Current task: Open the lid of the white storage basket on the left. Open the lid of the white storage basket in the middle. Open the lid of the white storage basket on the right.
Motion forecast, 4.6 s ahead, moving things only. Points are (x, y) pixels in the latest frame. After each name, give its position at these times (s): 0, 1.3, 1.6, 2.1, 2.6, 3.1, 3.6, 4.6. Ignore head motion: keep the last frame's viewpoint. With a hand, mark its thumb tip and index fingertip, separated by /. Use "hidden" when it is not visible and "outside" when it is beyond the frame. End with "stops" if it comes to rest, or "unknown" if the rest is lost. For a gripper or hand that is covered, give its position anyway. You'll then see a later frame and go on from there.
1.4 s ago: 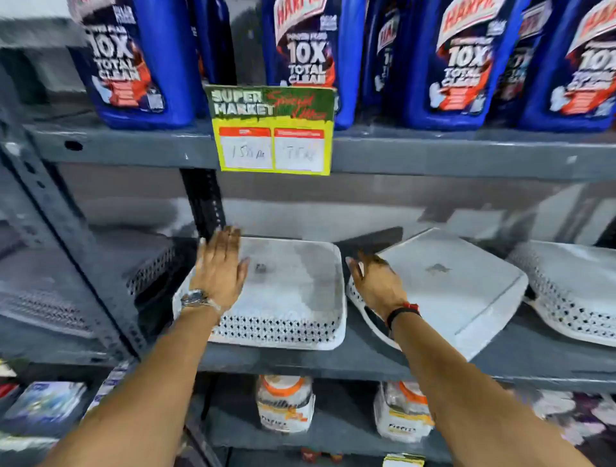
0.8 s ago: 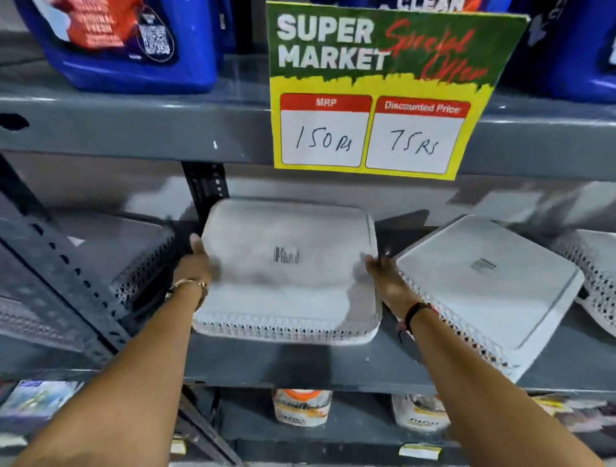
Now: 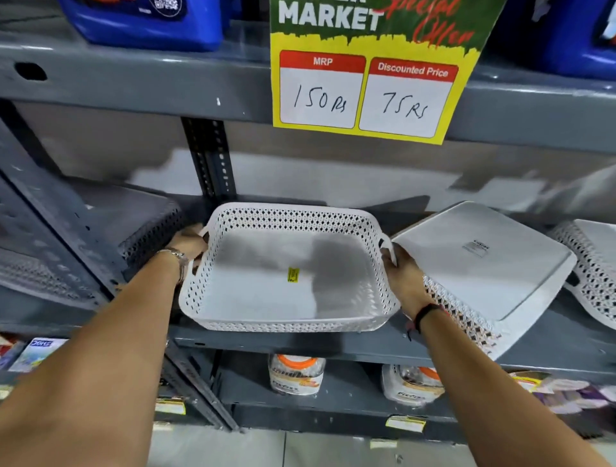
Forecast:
white perforated plastic basket: (289, 270) (269, 269) stops
white perforated plastic basket: (479, 272) (469, 278) (473, 277) (553, 209) (488, 282) (501, 291) stops
white perforated plastic basket: (593, 268) (593, 268) (593, 268) (593, 268) (593, 268) (593, 268) (610, 288) outside
left hand: (200, 250)/(213, 234) (420, 243)/(416, 276) (433, 255)/(401, 283) (418, 182)/(466, 192) (413, 249)/(394, 250) (455, 228)/(422, 211) outside/(578, 233) outside
right hand: (386, 250)/(382, 242) (516, 224)/(519, 229) (525, 226)/(517, 232) outside (581, 274)/(568, 274) (615, 251)/(611, 238) outside outside

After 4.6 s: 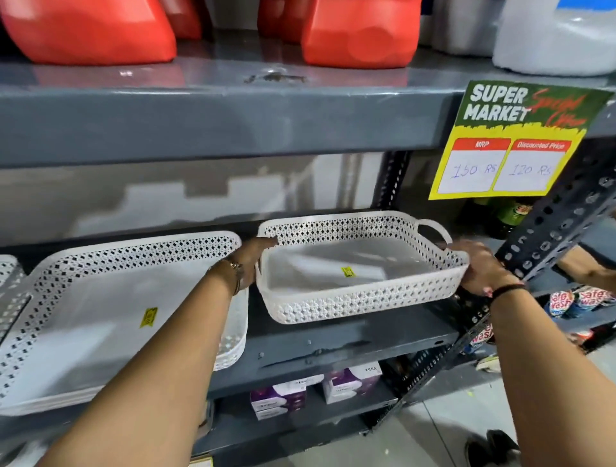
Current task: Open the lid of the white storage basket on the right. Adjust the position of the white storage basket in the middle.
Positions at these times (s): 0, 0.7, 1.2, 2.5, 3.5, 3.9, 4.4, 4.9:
white perforated plastic basket: (125, 318) (125, 318) (131, 317) (141, 283) (119, 323) (120, 322) stops
white perforated plastic basket: (356, 268) (352, 281) (369, 274) stops
left hand: (275, 243)/(287, 250) (256, 236)/(249, 249) outside (25, 291)/(29, 253) outside outside outside outside
right hand: (443, 248)/(435, 253) (419, 248)/(430, 237) (230, 266)/(255, 249) (248, 258)/(246, 230) (248, 289)/(243, 256) stops

